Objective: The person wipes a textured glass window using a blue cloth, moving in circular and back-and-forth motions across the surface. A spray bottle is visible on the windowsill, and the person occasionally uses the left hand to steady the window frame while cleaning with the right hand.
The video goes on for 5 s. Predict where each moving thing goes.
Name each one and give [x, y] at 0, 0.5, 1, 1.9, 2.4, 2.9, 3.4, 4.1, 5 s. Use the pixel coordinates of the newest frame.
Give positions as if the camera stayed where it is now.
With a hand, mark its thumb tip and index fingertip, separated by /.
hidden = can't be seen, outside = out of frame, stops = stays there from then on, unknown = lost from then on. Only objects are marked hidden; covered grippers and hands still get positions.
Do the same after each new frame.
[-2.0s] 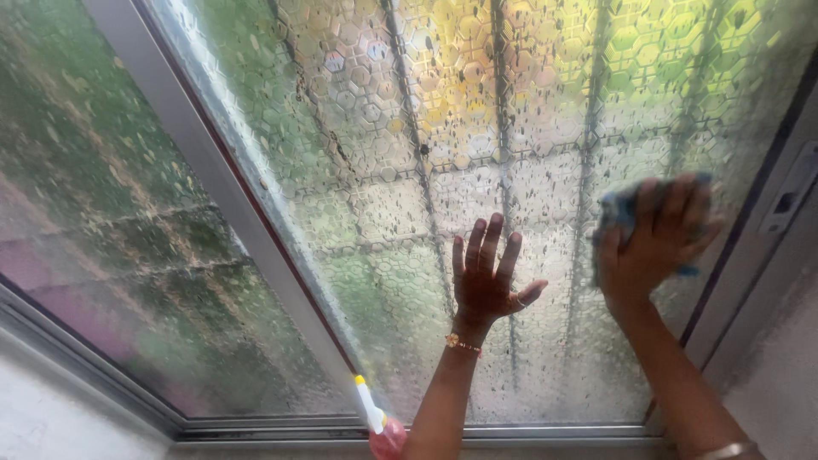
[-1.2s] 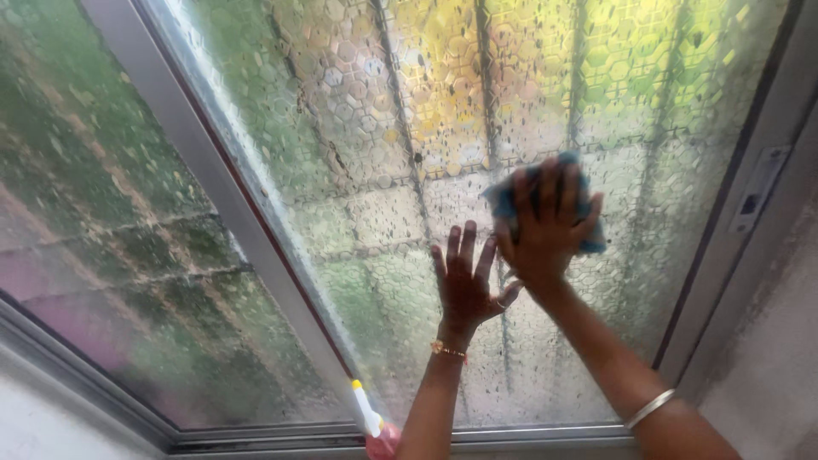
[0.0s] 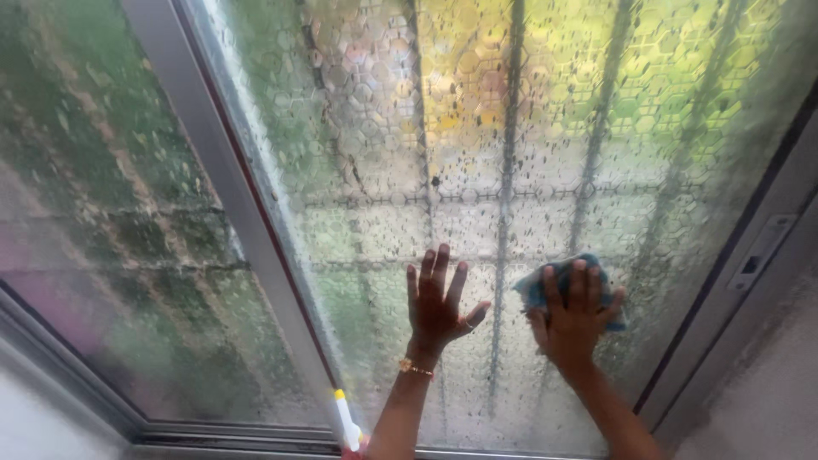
blue cloth: [570, 294] [545, 255] [583, 232] [622, 263] [623, 273] [539, 297] [671, 254] [536, 254] [612, 255]
left hand: [489, 302]/[462, 264] [492, 308]/[464, 265] [491, 308]/[462, 267] [484, 305]/[458, 269] [483, 310]/[458, 272] [482, 325]/[454, 283] [487, 322]/[456, 277] [485, 341]/[441, 286] [468, 312]/[435, 282]
right hand: [540, 303]/[562, 269] [508, 257]/[537, 226] [539, 231]/[580, 192] [572, 281]/[598, 242] [573, 293]/[599, 251] [500, 313]/[511, 277] [629, 246]/[698, 233] [496, 264]/[516, 227] [557, 255]/[595, 216]

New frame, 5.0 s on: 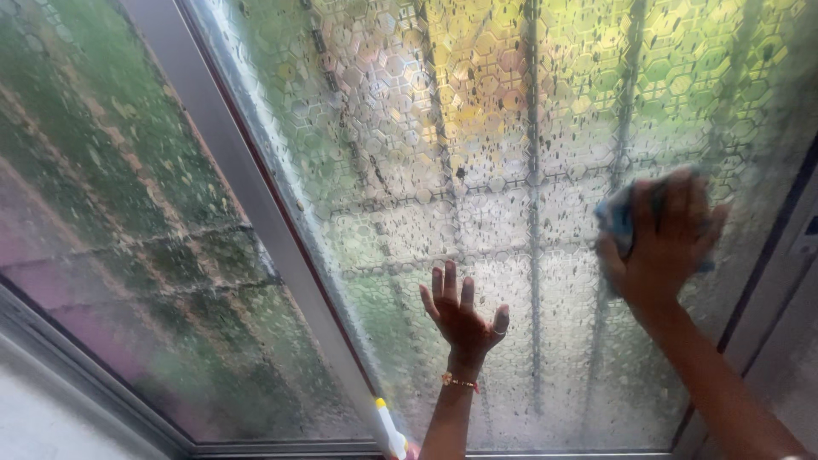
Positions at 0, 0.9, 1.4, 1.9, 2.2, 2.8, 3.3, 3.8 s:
blue cloth: [652, 227] [534, 249] [426, 280] [376, 264] [406, 340] [374, 326] [420, 289] [500, 275]
left hand: [503, 304]/[465, 276] [471, 305]/[421, 283] [324, 299]/[289, 288] [284, 318]/[313, 292] [271, 313]/[315, 289] [258, 328]/[322, 289] [325, 351]/[300, 309] [421, 348]/[384, 300]
right hand: [591, 235]/[629, 188] [490, 272]/[493, 225] [398, 295]/[395, 256] [353, 278]/[357, 248] [379, 350]/[375, 321] [341, 343]/[347, 310] [390, 298]/[398, 268] [467, 276]/[491, 246]

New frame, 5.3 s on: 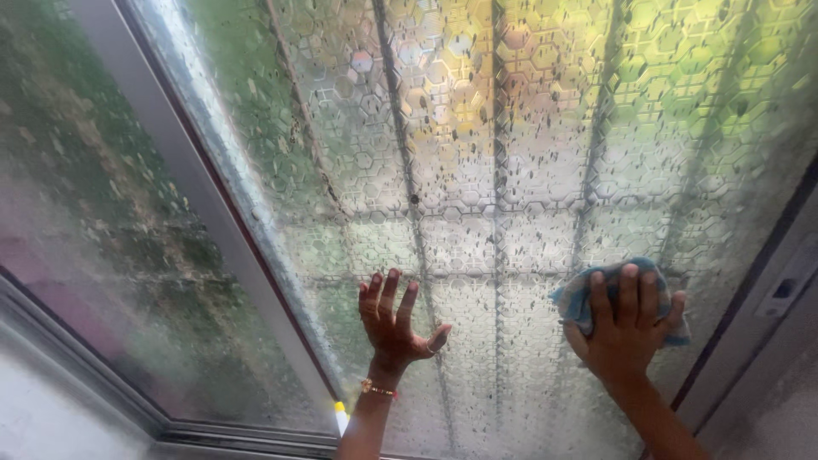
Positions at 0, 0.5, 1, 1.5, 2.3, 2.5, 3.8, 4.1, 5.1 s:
blue cloth: [621, 300] [638, 304] [634, 334] [625, 340] [660, 276] [613, 331] [638, 361] [578, 322] [555, 318]
left hand: [449, 322]/[412, 285] [450, 323]/[411, 287] [587, 358]/[572, 309] [586, 364]/[572, 319] [587, 370]/[569, 321] [582, 370]/[564, 321] [517, 371]/[496, 337] [497, 374]/[464, 342] [434, 360]/[407, 329]
right hand: [569, 316]/[599, 279] [583, 315]/[615, 285] [587, 339]/[613, 301] [570, 349]/[592, 311] [616, 275]/[667, 244] [567, 339]/[597, 302] [597, 353]/[620, 324] [544, 332]/[569, 299] [520, 310]/[545, 276]

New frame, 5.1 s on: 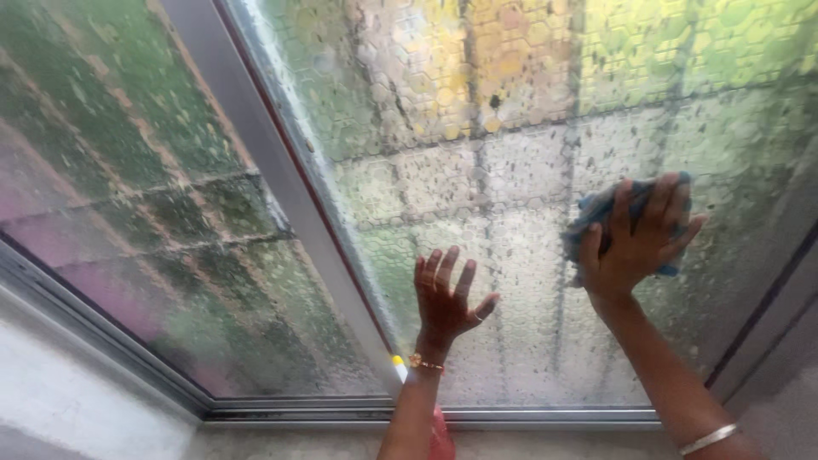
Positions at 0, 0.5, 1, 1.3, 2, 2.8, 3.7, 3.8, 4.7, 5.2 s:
blue cloth: [630, 230] [527, 239] [500, 276] [439, 291] [453, 271] [295, 243] [278, 271] [284, 253] [262, 250] [255, 249]
left hand: [497, 292]/[469, 261] [403, 295]/[369, 262] [410, 309]/[378, 268] [407, 325]/[382, 260] [413, 317]/[377, 262] [222, 263]/[202, 229] [238, 254]/[225, 228] [240, 256]/[225, 228] [242, 278]/[211, 242] [236, 275]/[209, 241]
right hand: [588, 228]/[614, 188] [499, 236]/[525, 199] [473, 266]/[501, 239] [407, 296]/[408, 270] [424, 287]/[429, 249] [283, 255]/[283, 229] [269, 266]/[270, 242] [276, 254]/[276, 225] [253, 250]/[257, 219] [246, 250]/[243, 221]

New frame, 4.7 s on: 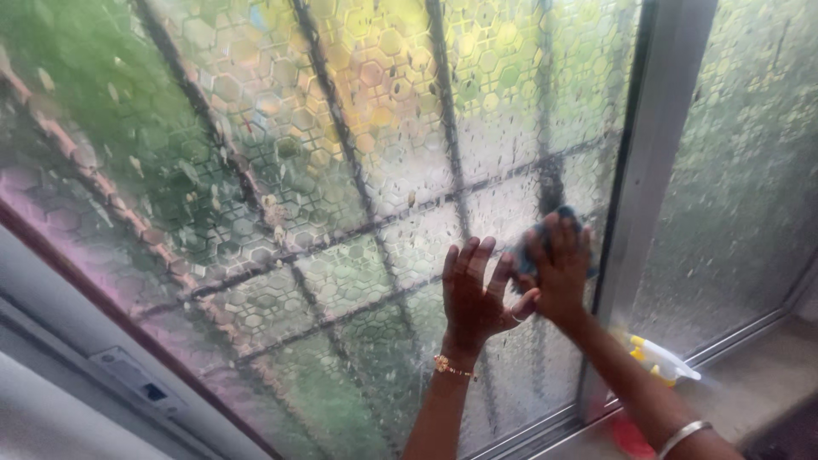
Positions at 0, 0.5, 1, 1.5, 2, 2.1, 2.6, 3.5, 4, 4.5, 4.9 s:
blue cloth: [553, 249] [548, 249] [523, 222] [477, 216] [512, 159] [451, 223] [505, 108] outside outside outside outside
left hand: [540, 291]/[507, 254] [536, 288]/[503, 254] [446, 254]/[420, 230] [419, 250]/[396, 232] [418, 251]/[399, 238] [412, 253]/[394, 240] [390, 197]/[364, 167] outside outside outside outside
right hand: [521, 259]/[534, 217] [508, 263]/[518, 223] [483, 244]/[498, 193] [436, 238]/[463, 191] [460, 174]/[487, 134] [411, 265]/[423, 207] [444, 137]/[481, 68] [507, 43]/outside outside outside outside

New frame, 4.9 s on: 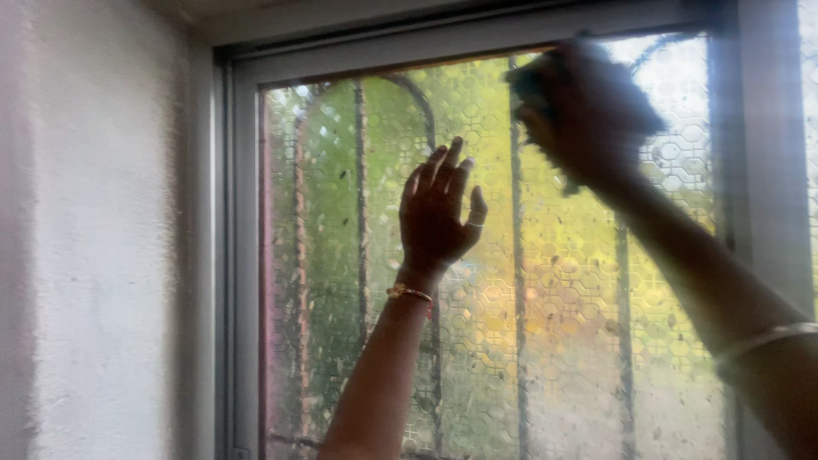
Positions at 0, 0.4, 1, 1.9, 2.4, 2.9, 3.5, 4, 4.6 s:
blue cloth: [584, 102] [599, 111] [398, 122] [361, 184] [336, 180] [410, 167] [441, 173] [514, 141] [582, 187]
left hand: [476, 188]/[468, 159] [383, 210]/[373, 186] [273, 198]/[262, 196] [288, 277]/[264, 252] [307, 272]/[286, 238] [340, 221]/[318, 176] [353, 226]/[330, 183] [397, 200]/[384, 165] [494, 220]/[485, 171]
right hand: [482, 131]/[506, 77] [505, 135]/[547, 94] [350, 102]/[388, 73] [320, 191]/[319, 172] [296, 182]/[301, 164] [368, 163]/[371, 161] [397, 191]/[405, 165] [458, 178]/[465, 154] [550, 191]/[550, 161]

